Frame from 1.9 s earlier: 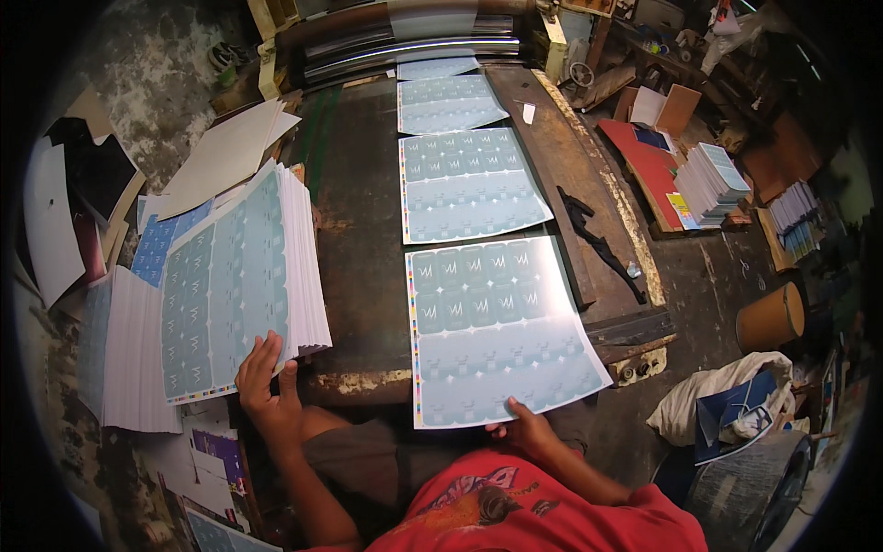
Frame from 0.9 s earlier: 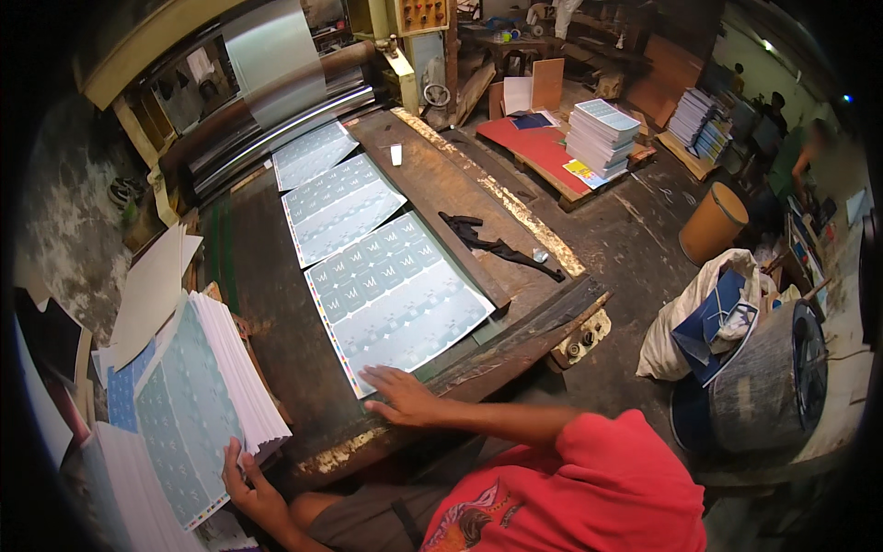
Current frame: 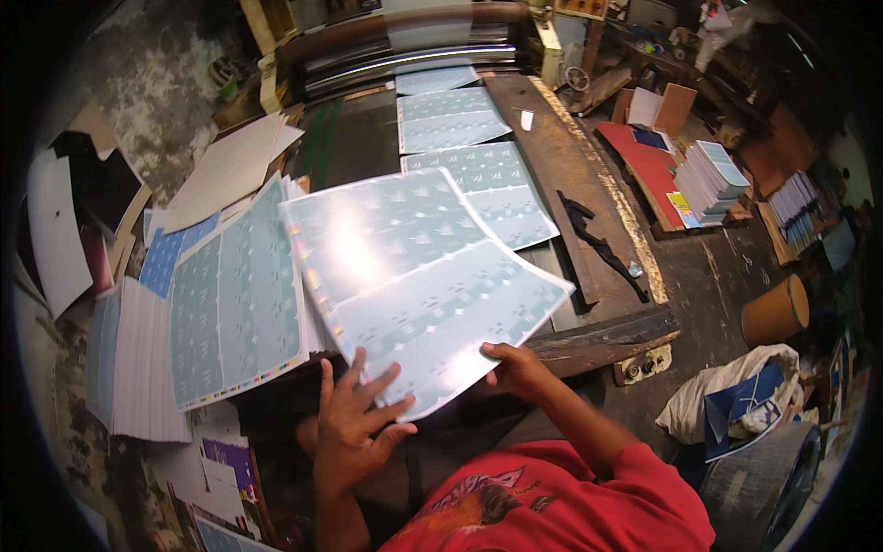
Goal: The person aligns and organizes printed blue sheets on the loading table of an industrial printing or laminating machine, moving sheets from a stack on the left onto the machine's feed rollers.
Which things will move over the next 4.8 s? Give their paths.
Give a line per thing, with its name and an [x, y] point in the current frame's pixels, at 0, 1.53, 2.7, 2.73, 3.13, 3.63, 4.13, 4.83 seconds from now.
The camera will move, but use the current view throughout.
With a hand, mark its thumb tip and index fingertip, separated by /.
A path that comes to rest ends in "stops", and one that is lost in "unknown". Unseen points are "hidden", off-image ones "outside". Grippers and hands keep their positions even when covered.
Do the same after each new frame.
printed blue sheet: [421, 283] [490, 164] stops
printed blue sheet: [235, 301] [247, 289] [507, 298] [508, 294] [400, 131] stops
printed blue sheet: hidden hidden [239, 295] [239, 295] [239, 295] [239, 295] [386, 262] [501, 306]
left hand: [416, 426]/[407, 402] [275, 375]/[295, 367] [374, 395]/[323, 336] [355, 386]/[308, 332] [282, 363]/[280, 341] [272, 352]/[271, 340] [380, 417]/[381, 397] [313, 365]/[289, 343]
right hand: [486, 342]/[473, 345] [497, 306]/[493, 299] [521, 360]/[500, 370] [521, 357]/[501, 367] [515, 348]/[495, 345] outside [471, 362]/[446, 354] [507, 374]/[491, 383]

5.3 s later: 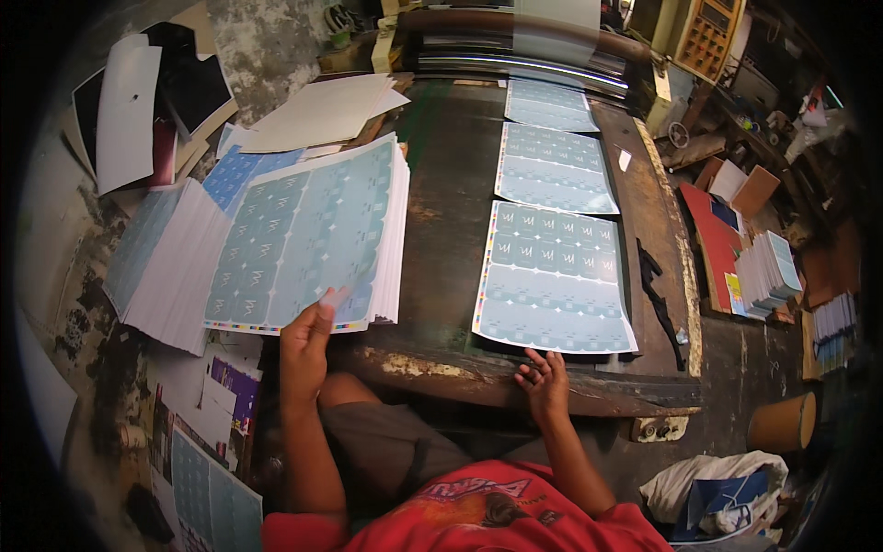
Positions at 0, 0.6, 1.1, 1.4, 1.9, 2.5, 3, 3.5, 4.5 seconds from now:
printed blue sheet: [552, 280] [557, 207] stops
printed blue sheet: [301, 241] [472, 279] [544, 348] [549, 335] [550, 292] [563, 222] stops
printed blue sheet: hidden [308, 245] [308, 245] [308, 245] [293, 245] [515, 329] [541, 365] [582, 342] [570, 154]
printed blue sheet: hidden hidden hidden hidden hidden [300, 242] [319, 240] [321, 234] [453, 257]
left hand: [321, 310]/[330, 296] [442, 426]/[441, 404] [361, 321]/[356, 304] [347, 307]/[350, 298] [355, 315]/[357, 306] [423, 377]/[407, 340] [357, 311]/[344, 305] [343, 317]/[336, 297] [383, 394]/[382, 379]
right hand: [552, 354]/[549, 348] [557, 371]/[529, 354] [540, 419]/[525, 422] [550, 406]/[528, 410] [560, 375]/[554, 367] [552, 393]/[539, 386] [546, 450]/[529, 457] [549, 413]/[531, 415] [545, 374]/[526, 353]

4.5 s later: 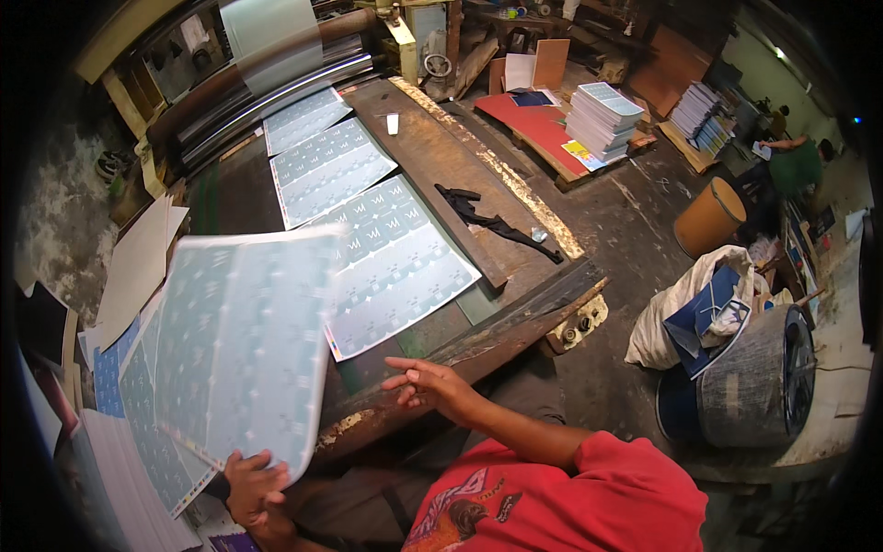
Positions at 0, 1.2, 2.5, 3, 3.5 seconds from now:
printed blue sheet: [246, 348] [395, 327] [323, 246] stops
printed blue sheet: [152, 421] [152, 421] [375, 371] [382, 364] [349, 355]
left hand: [280, 492]/[281, 477] [223, 442]/[224, 429] [249, 441]/[225, 427] [228, 444]/[219, 430] [210, 433]/[198, 420]
right hand: [413, 374]/[391, 364] [452, 372]/[438, 388] [464, 403]/[458, 408] [473, 398]/[462, 408] [470, 361]/[457, 363]

